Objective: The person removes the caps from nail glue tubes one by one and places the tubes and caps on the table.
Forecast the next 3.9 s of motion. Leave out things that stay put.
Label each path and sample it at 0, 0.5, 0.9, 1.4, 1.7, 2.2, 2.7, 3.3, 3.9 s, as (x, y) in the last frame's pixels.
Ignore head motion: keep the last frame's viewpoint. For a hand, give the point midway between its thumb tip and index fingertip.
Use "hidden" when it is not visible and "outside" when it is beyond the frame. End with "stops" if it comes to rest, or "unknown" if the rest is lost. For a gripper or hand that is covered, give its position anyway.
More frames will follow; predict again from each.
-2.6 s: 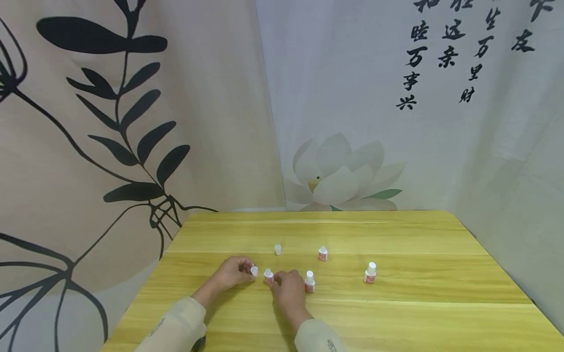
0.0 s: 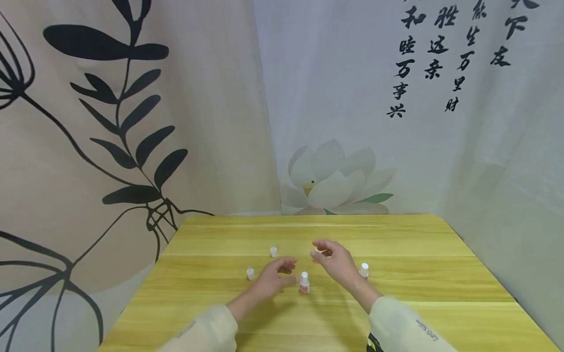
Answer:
left hand: (293, 269) (294, 277) (295, 278) (295, 272) (297, 270) (299, 271) (300, 273) stops
right hand: (306, 248) (306, 260) (306, 273) (305, 285) (303, 287) (300, 291) stops

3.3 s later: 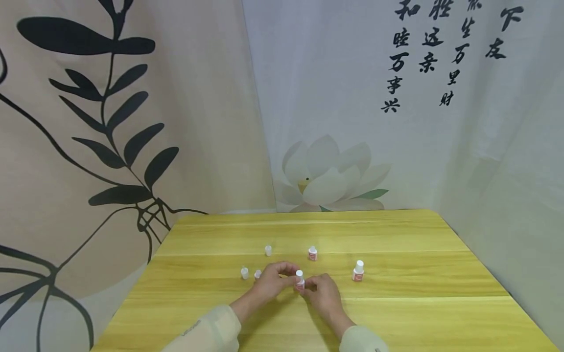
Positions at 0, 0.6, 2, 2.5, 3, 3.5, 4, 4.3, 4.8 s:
right hand: (294, 290) (294, 290) (293, 288) (288, 279) stops

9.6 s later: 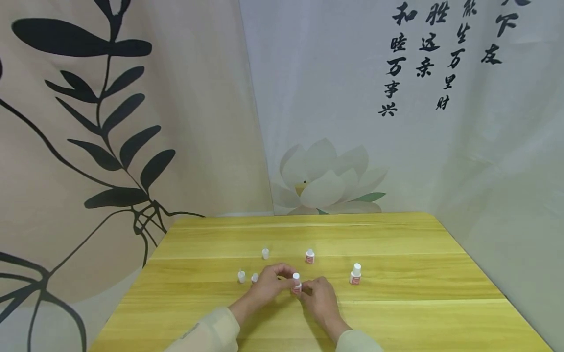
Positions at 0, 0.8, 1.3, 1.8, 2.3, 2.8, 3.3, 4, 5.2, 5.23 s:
right hand: (290, 292) (296, 301) stops

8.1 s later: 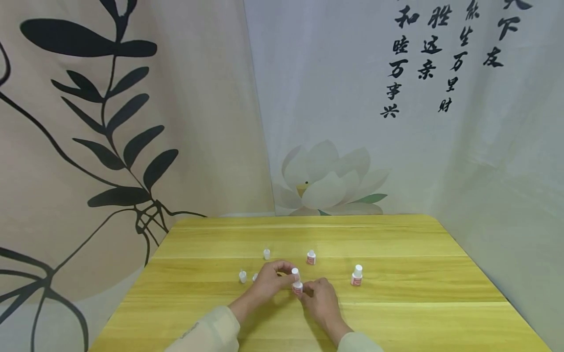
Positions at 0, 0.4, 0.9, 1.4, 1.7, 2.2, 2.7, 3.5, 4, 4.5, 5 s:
white nail glue brush cap: (295, 272) (294, 270) (293, 268) (289, 268) (288, 270) (287, 272) (285, 271) (283, 267) stops
left hand: (293, 274) (292, 270) (289, 268) (286, 269) (285, 270) (284, 272) (282, 272) (279, 267) stops

